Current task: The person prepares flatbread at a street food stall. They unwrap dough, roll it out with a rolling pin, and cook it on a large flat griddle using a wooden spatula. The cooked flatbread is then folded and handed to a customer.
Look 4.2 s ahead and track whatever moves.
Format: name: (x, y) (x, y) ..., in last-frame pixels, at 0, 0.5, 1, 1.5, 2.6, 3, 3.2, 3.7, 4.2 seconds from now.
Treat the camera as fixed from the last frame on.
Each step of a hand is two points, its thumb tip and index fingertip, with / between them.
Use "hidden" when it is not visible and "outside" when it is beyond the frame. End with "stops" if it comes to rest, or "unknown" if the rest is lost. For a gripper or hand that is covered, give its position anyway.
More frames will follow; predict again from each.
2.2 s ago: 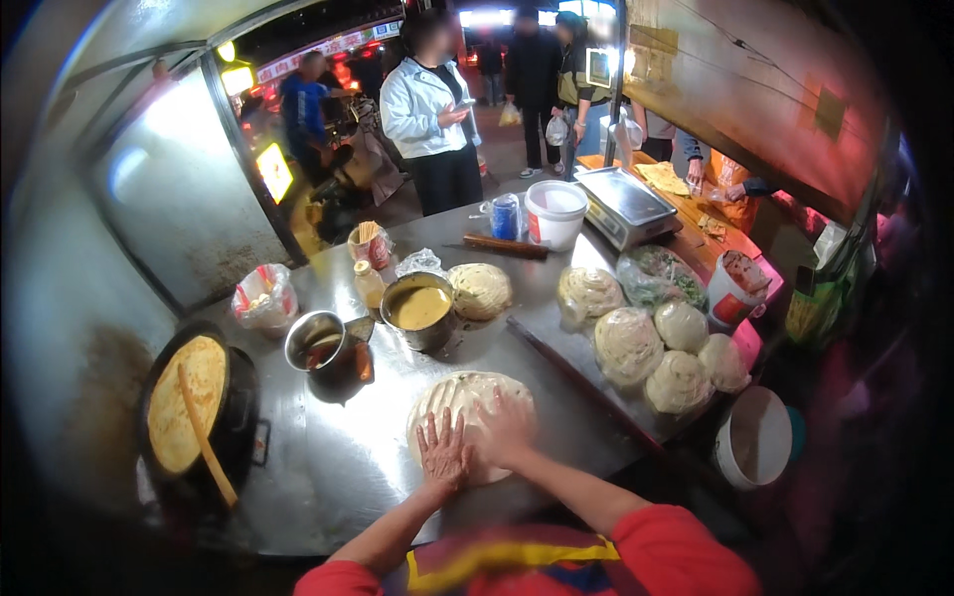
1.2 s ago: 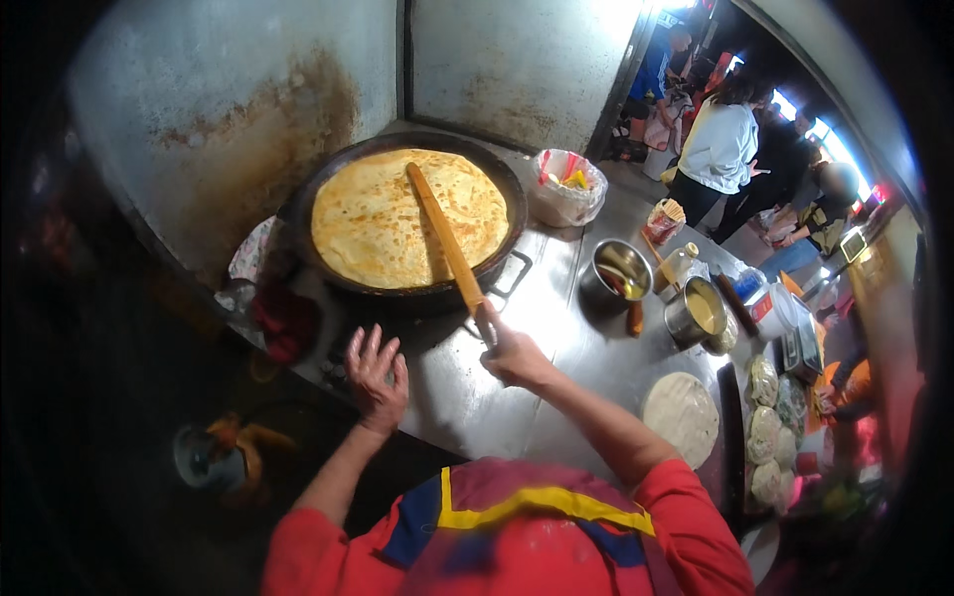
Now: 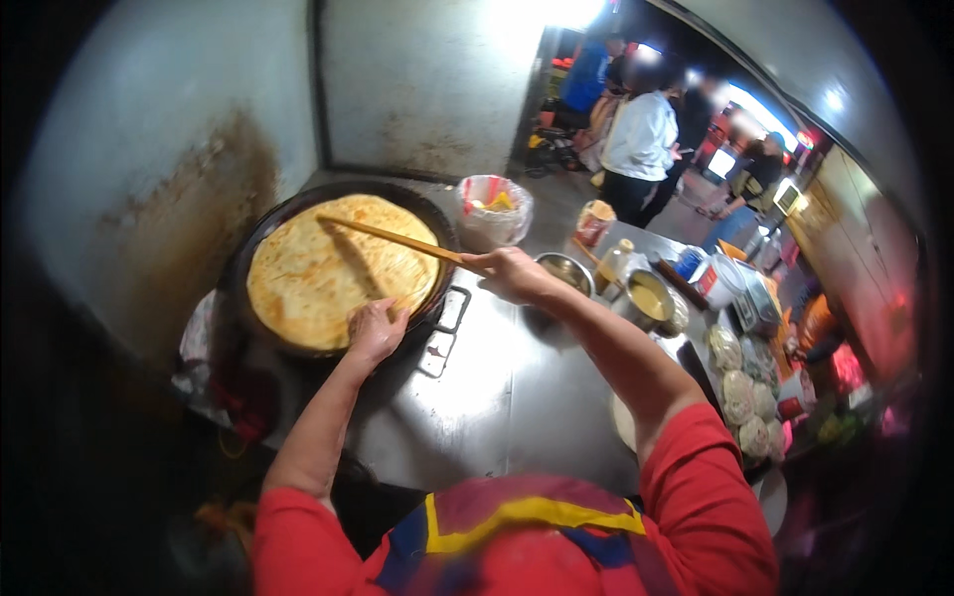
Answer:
long wooden spatula: (410, 243) (503, 252) (468, 239) (539, 263) (322, 169) (332, 134) (351, 127) (472, 311) (465, 313)
golden cooked flatbread: (341, 271) (342, 272) (335, 270) (330, 279) (308, 253) (317, 237) (325, 236) (337, 267) (333, 266)
left hand: (401, 311)/(387, 305) (307, 319)/(292, 315) (343, 323)/(328, 314) (390, 450)/(380, 435) (341, 588)/(332, 581) (346, 570)/(339, 564) (348, 541)/(338, 534) (300, 416)/(293, 404) (325, 331)/(320, 319)
right hand: (481, 277)/(466, 260) (610, 277)/(575, 257) (550, 265)/(534, 249) (665, 257)/(622, 252) (353, 16)/(357, 38) outside/(340, 13) (364, 6)/(367, 27) (589, 371)/(572, 328) (568, 369)/(553, 328)

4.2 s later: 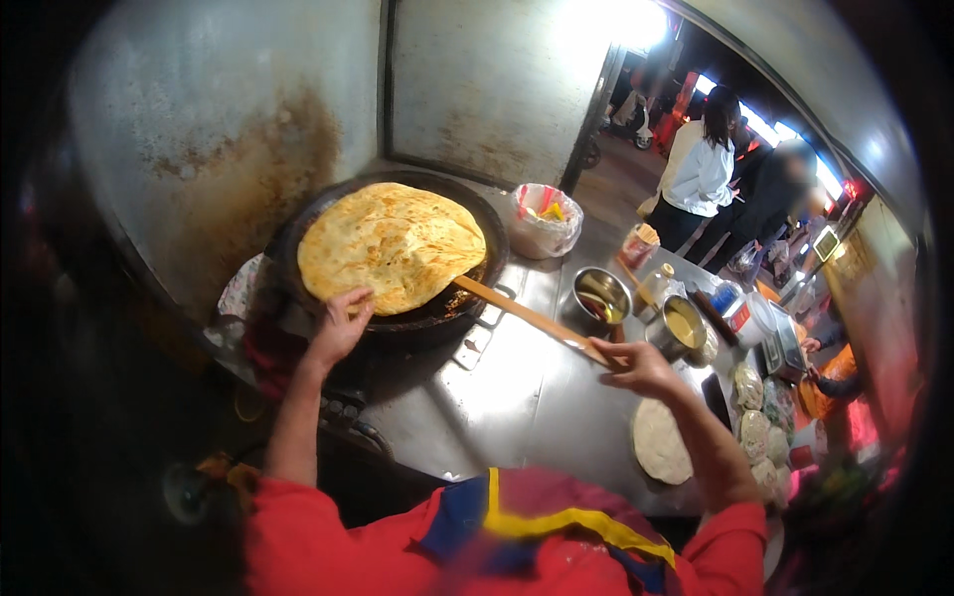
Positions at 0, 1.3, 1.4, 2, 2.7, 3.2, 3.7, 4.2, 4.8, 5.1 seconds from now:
long wooden spatula: (514, 308) (536, 272) (519, 261) (492, 279) (608, 335) (676, 528) (681, 545) (707, 536) (720, 570) outside
golden cooked flatbread: (392, 246) (399, 255) (401, 257) (395, 260) (492, 236) (626, 419) (643, 436) (673, 443) (702, 467) (750, 539)
left hand: (375, 305)/(372, 292) (289, 466)/(286, 460) (291, 459)/(289, 454) (331, 433)/(329, 425) (406, 424)/(408, 415) (517, 506)/(522, 497) (566, 527)/(567, 512) (643, 495)/(656, 465) (696, 524)/(713, 496) (732, 588)/(748, 566)
right hand: (603, 380)/(595, 337) (623, 313)/(626, 304) (584, 293)/(591, 286) (505, 300)/(516, 297) (605, 368)/(617, 363) (666, 551)/(680, 551) (668, 567)/(677, 565) (696, 555)/(706, 556) (709, 588)/(713, 590) outside

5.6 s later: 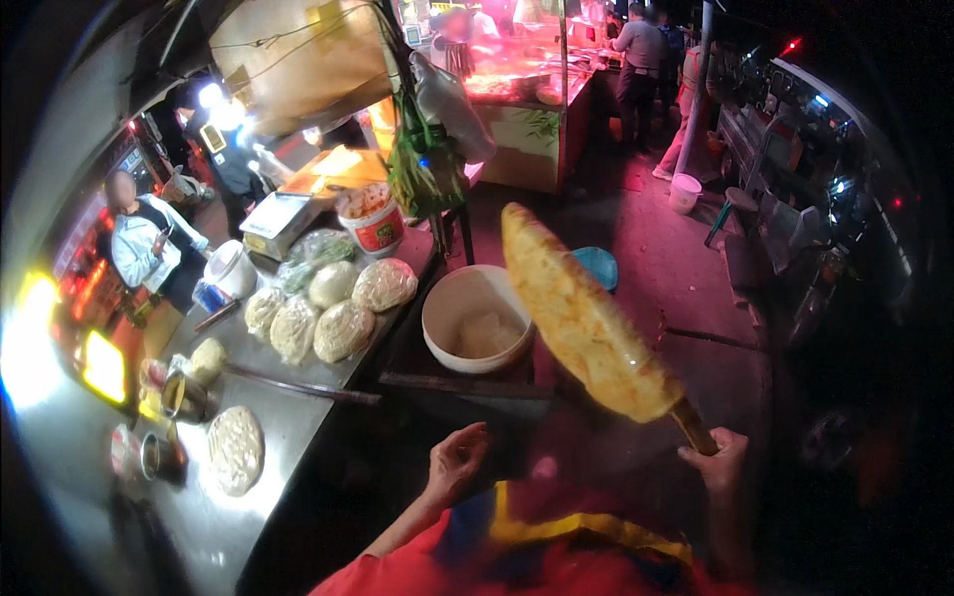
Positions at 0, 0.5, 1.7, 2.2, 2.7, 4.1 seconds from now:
long wooden spatula: (686, 417) (700, 281) (559, 162) (534, 144) (438, 170) (488, 163)
golden cooked flatbread: (584, 320) (610, 215) (481, 169) (464, 167) (388, 163) hidden
left hand: (484, 444)/(485, 425) (563, 354)/(560, 341) (527, 224)/(527, 225) (477, 168)/(477, 168) (414, 181)/(410, 184) (498, 364)/(494, 363)
right hand: (683, 447)/(699, 443) (701, 315)/(708, 308) (576, 173)/(574, 173) (550, 158)/(550, 156) (479, 179)/(482, 179) (492, 189)/(500, 191)

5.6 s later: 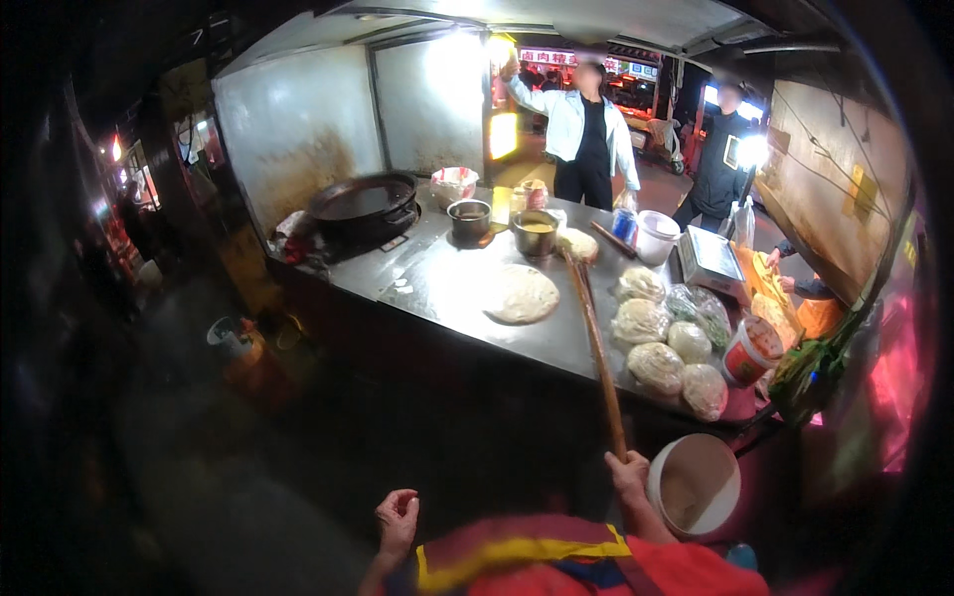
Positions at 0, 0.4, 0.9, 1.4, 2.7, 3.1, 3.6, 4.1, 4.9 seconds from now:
long wooden spatula: (599, 355) (560, 281) (540, 240) (551, 234) stops
long dark rolling pin: (590, 305) (590, 305) (590, 305) (590, 305) (495, 308) (510, 293) (506, 302) (506, 292) (530, 269)
left hand: (416, 498)/(415, 494) (388, 460)/(388, 456) (392, 389)/(391, 386) (426, 320)/(427, 317) (452, 313)/(453, 309) (477, 294)/(466, 288) (479, 291)/(478, 278) (463, 297)/(467, 278) (494, 258)/(488, 262)
right hand: (606, 454)/(613, 462) (586, 353)/(599, 359) (578, 275)/(590, 275) (594, 301)/(611, 292) (521, 346)/(523, 337) (544, 324)/(555, 319) (556, 317)/(570, 307) (556, 335)/(565, 315) (562, 282)/(568, 288)

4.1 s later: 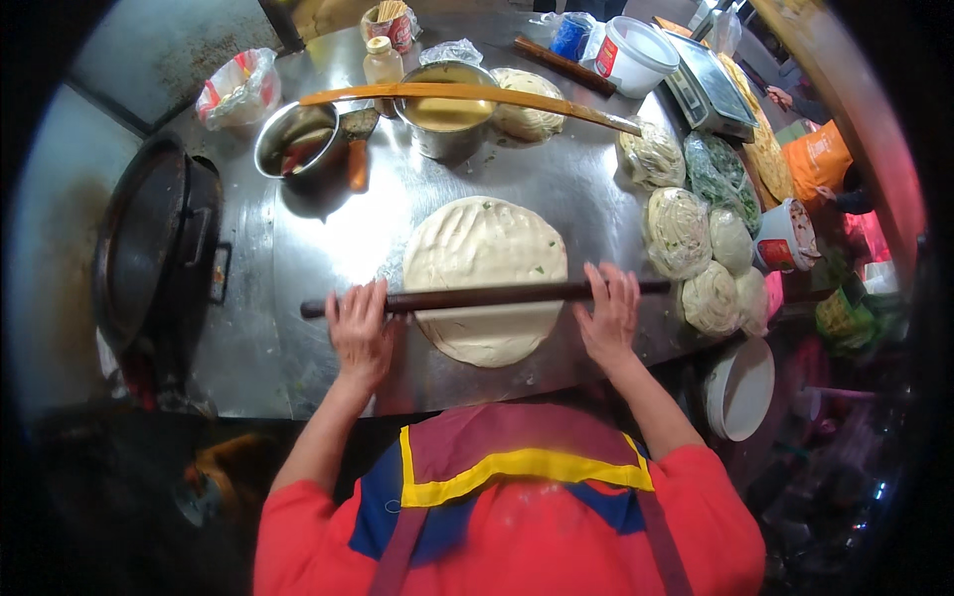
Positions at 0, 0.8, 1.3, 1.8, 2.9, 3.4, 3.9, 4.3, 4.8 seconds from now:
long dark rolling pin: (486, 295) (485, 202) (491, 276) (504, 337) (505, 288) (471, 284) (458, 288) (537, 298) (568, 289)
left hand: (397, 313)/(382, 280) (392, 191)/(382, 196) (390, 253)/(377, 237) (429, 340)/(406, 302) (554, 272)/(567, 226) (489, 256)/(512, 236) (450, 269)/(471, 226) (575, 260)/(584, 231) (590, 264)/(607, 234)
right hand: (579, 303)/(587, 270) (534, 182)/(545, 186) (551, 229)/(564, 210) (565, 323)/(575, 294) (496, 406)/(515, 403) (473, 416)/(491, 406) (464, 412)/(480, 402) (533, 414)/(540, 412) (562, 400)/(566, 401)

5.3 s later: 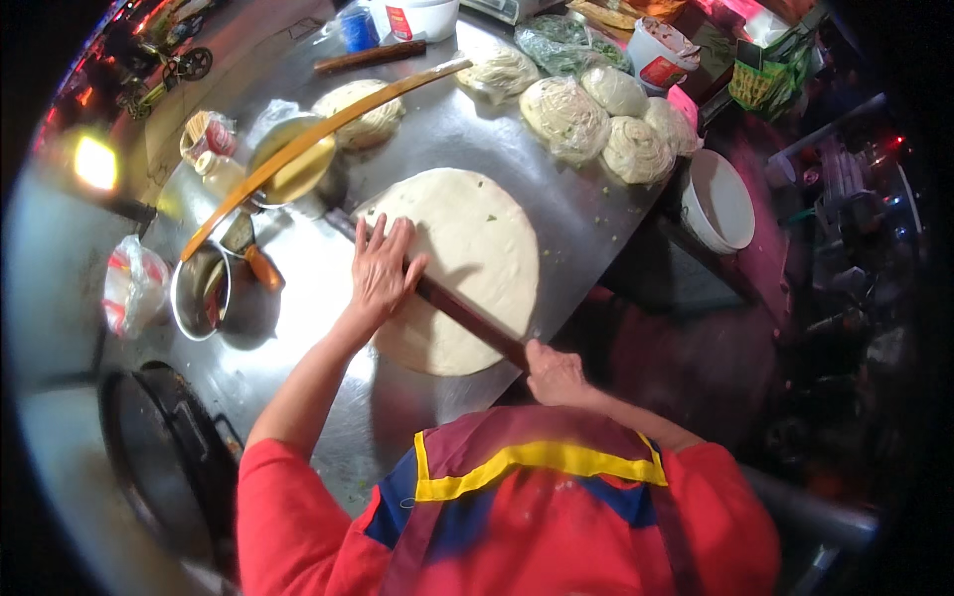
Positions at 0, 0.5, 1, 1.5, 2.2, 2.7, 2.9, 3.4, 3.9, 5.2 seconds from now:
long dark rolling pin: (435, 294) (404, 316) (404, 320) (490, 249) (514, 218) (433, 291) (412, 312) (384, 378) (434, 330) (450, 311)
left hand: (424, 245)/(406, 210) (387, 274)/(391, 244) (375, 313)/(360, 264) (507, 175)/(498, 140) (526, 171)/(517, 134) (440, 218)/(426, 181) (404, 265)/(399, 229) (330, 367)/(318, 344) (370, 396)/(355, 402) (384, 389)/(357, 386)
right hand: (531, 375)/(537, 353) (502, 393)/(500, 381) (493, 396)/(495, 384) (563, 334)/(564, 328) (592, 307)/(592, 299) (534, 372)/(541, 355) (517, 389)/(517, 374) (469, 418)/(471, 398) (520, 257)/(515, 254) (524, 247)/(517, 224)

